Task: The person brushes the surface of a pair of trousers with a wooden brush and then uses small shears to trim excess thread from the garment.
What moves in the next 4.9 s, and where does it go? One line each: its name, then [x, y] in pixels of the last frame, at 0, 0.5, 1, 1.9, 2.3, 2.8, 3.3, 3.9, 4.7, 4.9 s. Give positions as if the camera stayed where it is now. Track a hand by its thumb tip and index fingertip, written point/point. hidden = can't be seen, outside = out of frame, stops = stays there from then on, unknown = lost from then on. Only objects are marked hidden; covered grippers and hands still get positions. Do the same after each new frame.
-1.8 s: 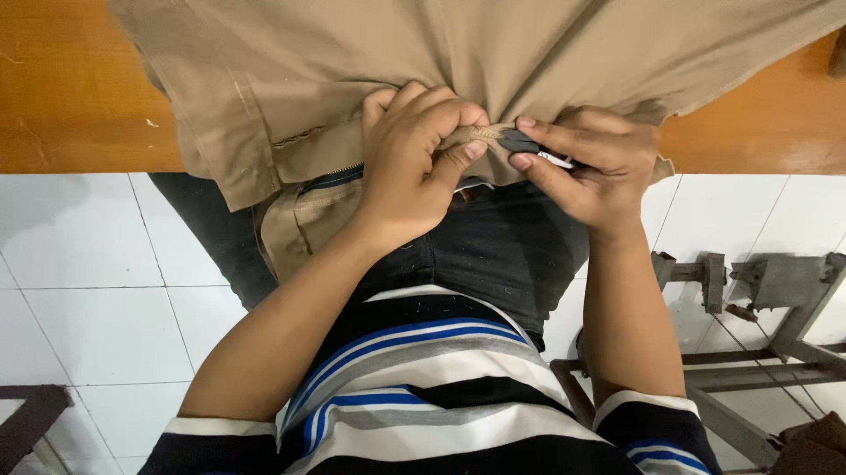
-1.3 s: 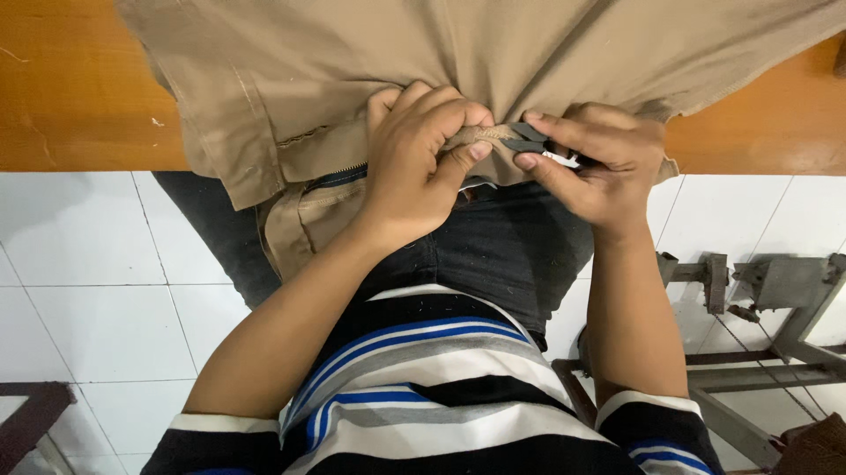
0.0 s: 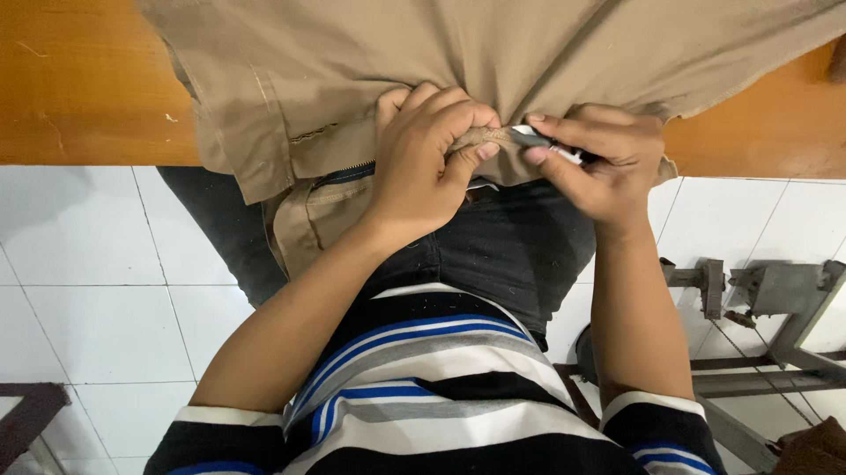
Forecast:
khaki trousers: [463, 59] [463, 52] [475, 24] [480, 27] [476, 39] [479, 41] [476, 44] [465, 49] [477, 44] [478, 45]
small black thread snips: [549, 144] [595, 90] [685, 93] [626, 112] [574, 148] [563, 154] [548, 149] stops
left hand: [490, 147]/[494, 140] [446, 183]/[400, 68] [405, 177]/[367, 73] [464, 167]/[446, 142] [506, 142]/[501, 129] [505, 123]/[505, 137] [501, 137]/[503, 128] [497, 136]/[499, 129] [510, 125]/[506, 137] [509, 122]/[507, 135]
right hand: [523, 147]/[534, 122] [556, 88]/[596, 70] [629, 65]/[679, 70] [605, 132]/[596, 128] [565, 154]/[559, 123] [535, 161]/[548, 134] [523, 150]/[534, 130] [525, 143]/[533, 133] [527, 149]/[545, 138] [528, 148]/[547, 133]

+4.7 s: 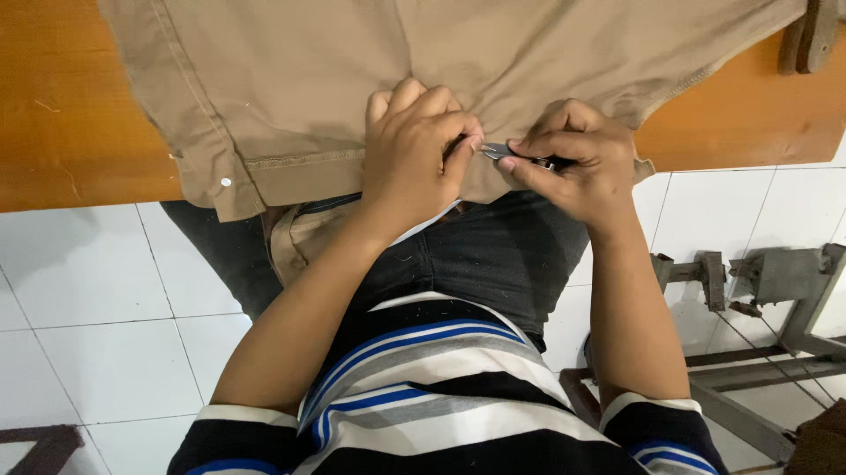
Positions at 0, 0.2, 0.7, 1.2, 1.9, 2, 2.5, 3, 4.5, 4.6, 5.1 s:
small black thread snips: [520, 156] [518, 153] [518, 155] [513, 153] [515, 153] [513, 152] [517, 153] [512, 153] [511, 153] [515, 152] [549, 132]
left hand: [479, 138]/[476, 148] [478, 135]/[477, 147] [477, 131]/[480, 143] [455, 150]/[462, 145] [451, 149]/[460, 148] [453, 150]/[460, 147] [452, 151]/[461, 146] [452, 148]/[461, 147] [453, 150]/[462, 146] [452, 148]/[462, 147] [489, 121]/[485, 130]
right hand: [498, 158]/[514, 146] [500, 157]/[515, 142] [499, 155]/[514, 144] [495, 157]/[512, 145] [495, 157]/[516, 142] [493, 157]/[512, 144] [497, 154]/[514, 147] [489, 158]/[510, 146] [492, 157]/[508, 145] [495, 154]/[511, 144] [534, 136]/[544, 120]

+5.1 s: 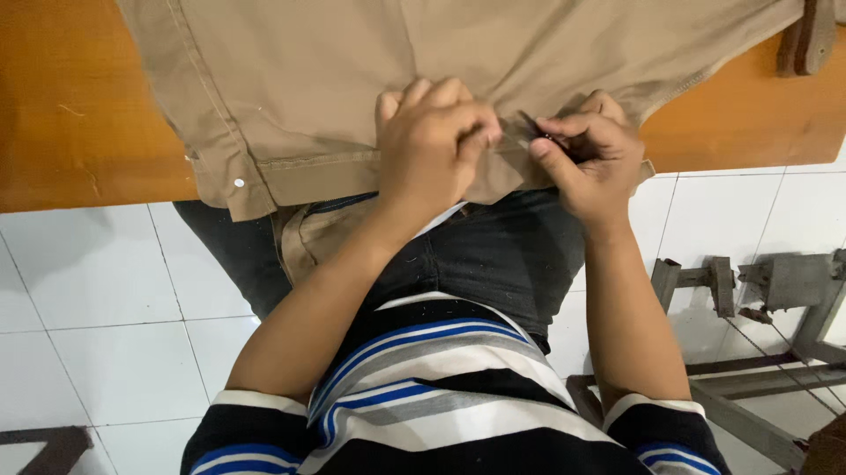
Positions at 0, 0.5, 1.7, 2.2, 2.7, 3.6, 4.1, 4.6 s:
khaki trousers: [449, 66] [469, 39] [469, 39] [469, 39] [469, 39] [469, 39] [440, 36] [457, 25]
small black thread snips: [550, 135] [826, 47] [655, 267] [630, 245] [672, 216] [751, 163] [704, 66] [559, 125]
wooden brush with black bristles: [817, 29] [817, 29] [722, 146] [676, 141] [514, 114] [787, 78] outside outside
left hand: [491, 124]/[487, 133] [441, 156]/[442, 45] [246, 96]/[287, 18] [223, 101]/[290, 18] [186, 115]/[270, 15] [169, 231]/[152, 224] [292, 256]/[268, 235] [245, 184]/[196, 174]
right hand: [535, 139]/[545, 124] [816, 10]/[823, 32] [631, 236]/[679, 207] [610, 225]/[640, 202] [533, 212]/[533, 187] [744, 146]/[798, 106] [716, 77]/[741, 13] [563, 121]/[578, 64]

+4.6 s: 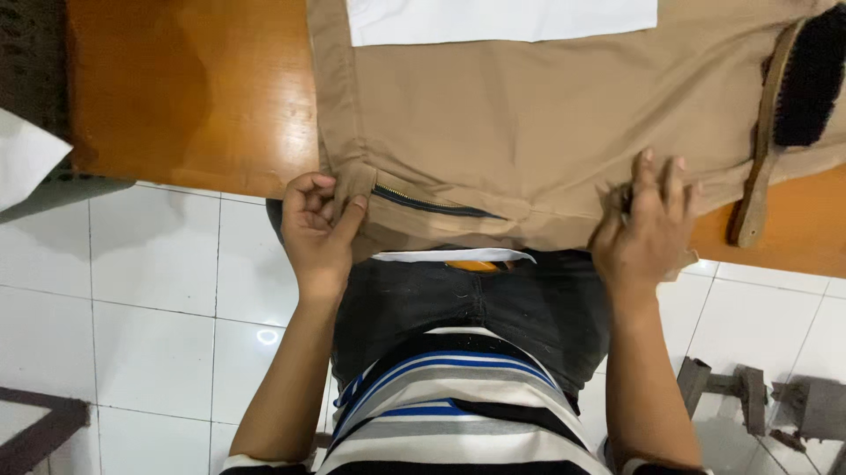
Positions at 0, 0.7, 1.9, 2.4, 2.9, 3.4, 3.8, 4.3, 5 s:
khaki trousers: [555, 112] [577, 86] [612, 93] [622, 92] [624, 90] [621, 88] [629, 87] stops
small black thread snips: [625, 202] [669, 122] [741, 256] [713, 266] [754, 242] [739, 250] [748, 230] [815, 257] [746, 190]
wooden brush with black bristles: [785, 112] [785, 112] [785, 112] [785, 112] [785, 112] [785, 112] [785, 112] [785, 112] [802, 91]
left hand: [359, 200]/[327, 185] [372, 126]/[384, 124] [522, 196]/[539, 141] [515, 189]/[532, 138] [514, 188]/[531, 137] [514, 189]/[533, 138] [513, 196]/[526, 148] [513, 196]/[527, 147] [502, 190]/[477, 107]
right hand: [629, 200]/[649, 157] [663, 114]/[682, 73] [716, 209]/[736, 245] [686, 230]/[702, 263] [706, 221]/[734, 247] [683, 235]/[720, 250] [713, 193]/[739, 223] [796, 209]/[794, 251] [731, 180]/[770, 163]

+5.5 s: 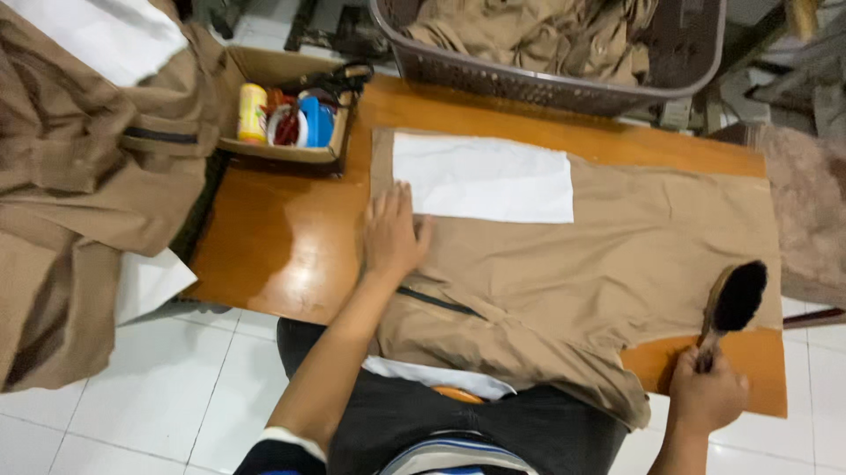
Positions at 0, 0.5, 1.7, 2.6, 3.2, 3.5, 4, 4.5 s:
small black thread snips: [705, 359] [708, 366] [709, 367] [701, 373] [706, 376] [708, 375] [643, 357] [526, 379]
wooden brush with black bristles: [730, 307] [730, 307] [729, 305] [724, 305] [726, 303] [725, 301] [711, 289] [711, 289]
left hand: [427, 222]/[408, 189] [396, 195]/[398, 198] [347, 183]/[371, 198] [385, 283]/[371, 281] [363, 281]/[366, 275] [374, 287]/[371, 281] [449, 329]/[445, 314] [481, 352]/[469, 344]
right hand: [695, 352]/[709, 354] [697, 347]/[707, 369] [702, 348]/[707, 368] [696, 369]/[703, 373] [699, 367]/[706, 378] [700, 367]/[709, 370] [614, 349]/[633, 359] [506, 378]/[519, 344]

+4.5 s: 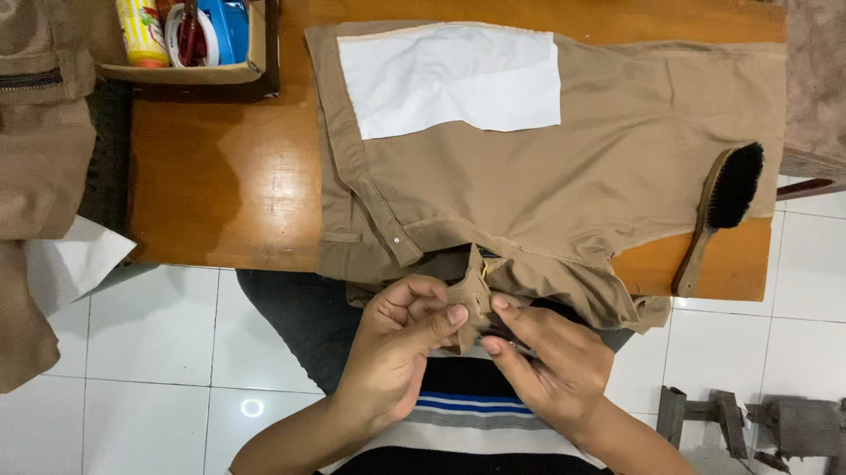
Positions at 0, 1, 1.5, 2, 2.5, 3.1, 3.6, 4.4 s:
small black thread snips: [512, 338] [502, 332] [499, 325] [500, 312] [487, 318] [493, 320] [484, 319] [525, 278]
left hand: [461, 312]/[447, 304] [459, 314]/[446, 304] [460, 311]/[444, 303] [459, 308]/[450, 293] [455, 310]/[450, 296] [452, 308]/[442, 296] [450, 306]/[446, 297] [435, 305]/[432, 289]
right hand: [490, 337]/[503, 301] [487, 335]/[500, 305] [491, 332]/[495, 306] [498, 330]/[492, 294] [492, 334]/[485, 299] [494, 335]/[491, 303] [487, 331]/[483, 304] [497, 277]/[495, 292]

